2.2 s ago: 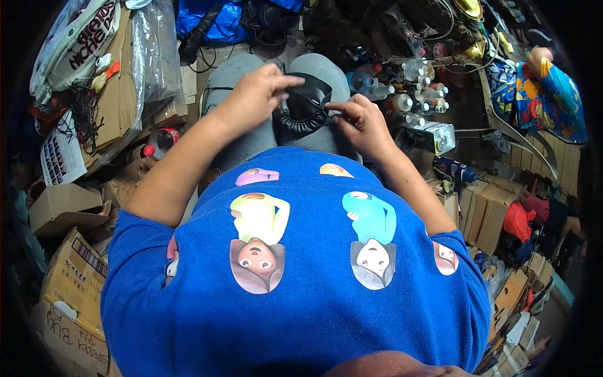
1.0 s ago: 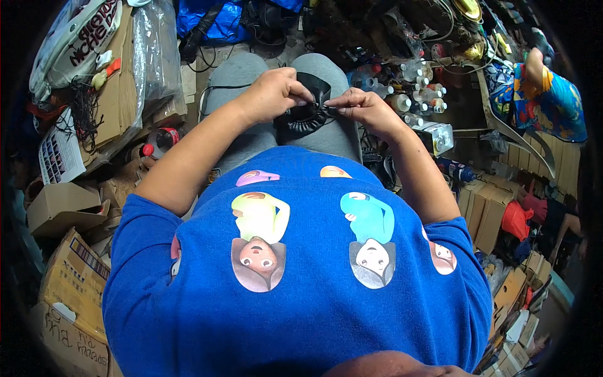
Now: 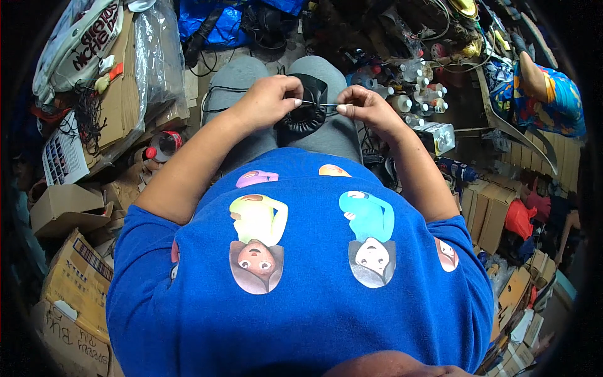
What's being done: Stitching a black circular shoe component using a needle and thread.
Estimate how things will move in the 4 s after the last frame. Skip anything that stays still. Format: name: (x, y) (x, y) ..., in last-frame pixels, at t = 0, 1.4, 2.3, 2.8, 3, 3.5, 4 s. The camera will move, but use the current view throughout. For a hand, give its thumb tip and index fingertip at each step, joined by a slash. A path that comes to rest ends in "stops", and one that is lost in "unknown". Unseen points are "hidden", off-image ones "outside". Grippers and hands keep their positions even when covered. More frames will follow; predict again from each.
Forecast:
black thread: (229, 89) (229, 88) (281, 94) (293, 105) (324, 104) stops
left hand: (297, 103)/(297, 100) (303, 105)/(305, 100) (140, 96)/(143, 87) (246, 96)/(254, 75) (307, 104)/(309, 90) (310, 106)/(318, 99) (309, 106)/(321, 100)
right hand: (338, 109)/(341, 107) (336, 106)/(336, 105) (397, 112)/(396, 103) (392, 115)/(383, 101) (340, 101)/(336, 95) (333, 113)/(327, 105) (332, 111)/(328, 105)

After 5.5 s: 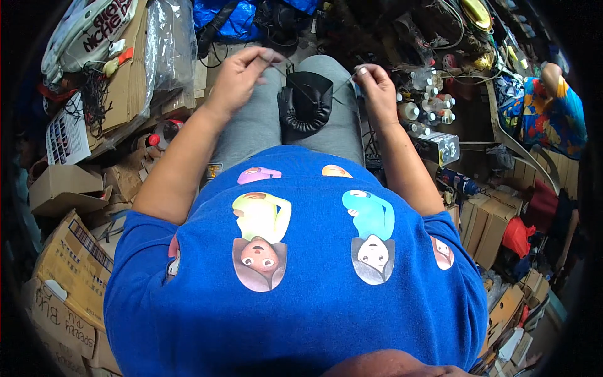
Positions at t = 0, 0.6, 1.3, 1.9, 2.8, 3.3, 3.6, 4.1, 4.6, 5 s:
black thread: (325, 97) (337, 102) (269, 75) (246, 70) (340, 115) (341, 115) (337, 112) (241, 68) stops
left hand: (269, 58)/(276, 59) (246, 56)/(254, 66) (291, 122)/(299, 114) (330, 101)/(328, 90) (322, 97)/(332, 94) (325, 97)/(334, 95) (323, 100)/(333, 95) (289, 101)/(306, 92) (290, 97)/(294, 93) (287, 104)/(293, 99)
right hand: (358, 72)/(355, 73) (398, 86)/(389, 94) (325, 102)/(337, 107) (334, 110)/(343, 117) (357, 116)/(347, 107) (354, 113)/(343, 103) (346, 109)/(337, 103) (344, 124)/(335, 109) (343, 129)/(333, 109) (344, 131)/(333, 110)

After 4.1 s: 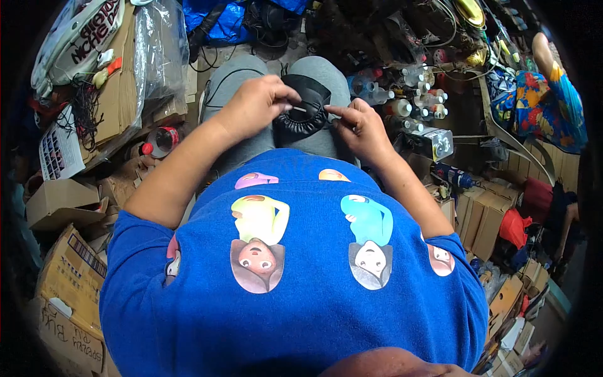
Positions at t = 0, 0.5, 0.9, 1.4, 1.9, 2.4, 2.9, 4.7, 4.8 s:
black thread: (232, 74) (232, 74) (234, 72) (230, 76) (230, 75) (229, 78) (231, 77) (246, 71) (245, 71)
left hand: (281, 105)/(299, 96) (282, 101)/(286, 97) (280, 108)/(286, 103) (295, 106)/(306, 103) (300, 108)/(310, 104) (303, 109)/(313, 105) (293, 112)/(305, 104) (297, 108)/(300, 103) (277, 106)/(283, 101)
right hand: (338, 126)/(328, 111) (337, 130)/(326, 112) (337, 133)/(327, 113) (343, 116)/(330, 109) (340, 116)/(327, 109) (339, 116)/(327, 108) (335, 121)/(326, 108) (333, 111)/(339, 109) (338, 109)/(338, 105)

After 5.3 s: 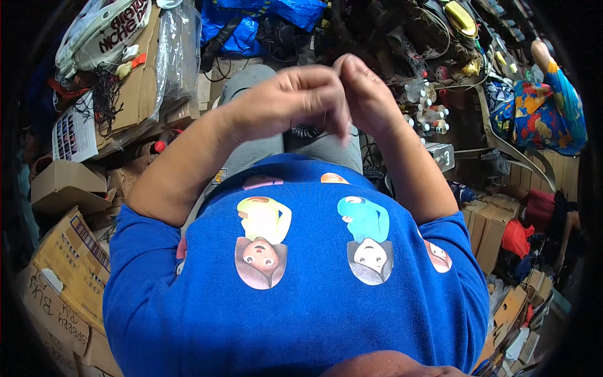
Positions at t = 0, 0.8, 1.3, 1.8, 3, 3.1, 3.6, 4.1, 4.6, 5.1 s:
black leather shoe component: (303, 132) (303, 132) (306, 122) (309, 119) (307, 110) (307, 110) (307, 110) (305, 110) (316, 113) (317, 115)
black thread: (277, 89) (305, 110) (247, 71) (249, 71) (316, 111) (340, 102) (334, 113) (308, 110) (237, 103) (253, 102)
left hand: (337, 96)/(340, 115) (261, 97)/(271, 78) (319, 114)/(322, 105) (317, 116)/(326, 111) (260, 98)/(250, 92) (278, 59)/(288, 73) (204, 68)/(214, 71) unknown
right hand: (356, 61)/(339, 73) (395, 135)/(386, 124) (342, 114)/(340, 108) (340, 128)/(334, 118) (349, 100)/(353, 99) (377, 76)/(361, 82) (395, 112)/(388, 113) (319, 105)/(322, 88) (338, 125)/(347, 131) (331, 116)/(341, 115)

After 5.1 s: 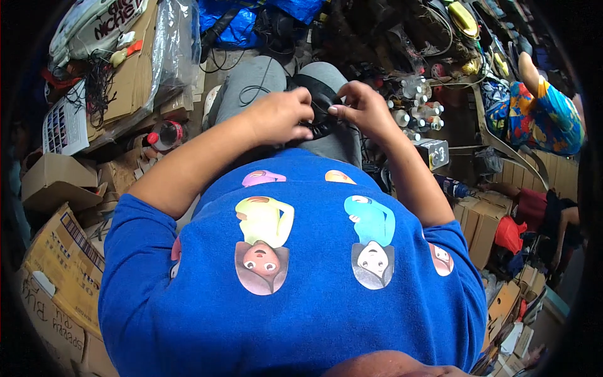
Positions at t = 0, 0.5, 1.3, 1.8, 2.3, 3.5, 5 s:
black leather shoe component: (318, 107) (311, 117) (309, 115) (310, 115) (313, 114) (314, 109) (313, 109)
black thread: (253, 92) (342, 127) (337, 122) (336, 123) (340, 123) (249, 85) (246, 89)
left hand: (308, 131)/(309, 116) (331, 113)/(329, 103) (324, 107)/(331, 105) (321, 107)/(330, 107) (326, 107)/(336, 108) (299, 95)/(318, 92) (301, 109)/(314, 107)
right hand: (332, 108)/(342, 108) (347, 136)/(361, 145) (352, 127)/(344, 116) (344, 132)/(339, 120) (355, 129)/(344, 119) (344, 132)/(338, 119) (348, 125)/(335, 116)

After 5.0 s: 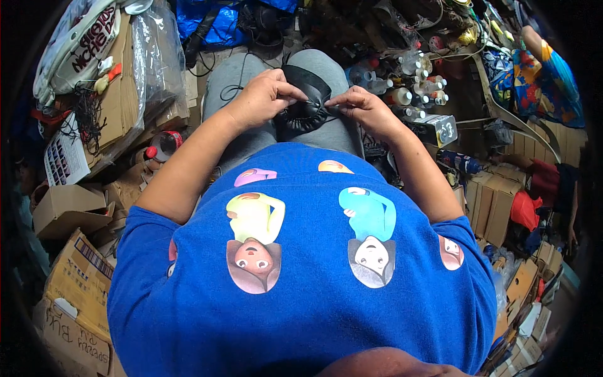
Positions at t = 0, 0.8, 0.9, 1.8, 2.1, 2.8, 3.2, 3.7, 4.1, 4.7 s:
black thread: (233, 90) (238, 87) (238, 87) (240, 90) (232, 88) (343, 103) (236, 90) (294, 97) (323, 109) (283, 105)
left hand: (292, 103)/(304, 99) (297, 110)/(309, 105) (295, 109)/(309, 104) (311, 107)/(313, 102) (299, 105)/(298, 103) (309, 102)/(313, 99) (302, 103)/(304, 98) (161, 95)/(167, 92) (143, 44)/(164, 44) (95, 96)/(90, 84)
right hand: (344, 112)/(329, 105) (337, 117)/(325, 108) (338, 118)/(326, 107) (328, 113)/(324, 104) (335, 109)/(337, 105) (365, 94)/(367, 90) (336, 109)/(336, 106) (399, 101)/(396, 101) (414, 59)/(404, 61) (439, 149)/(437, 142)

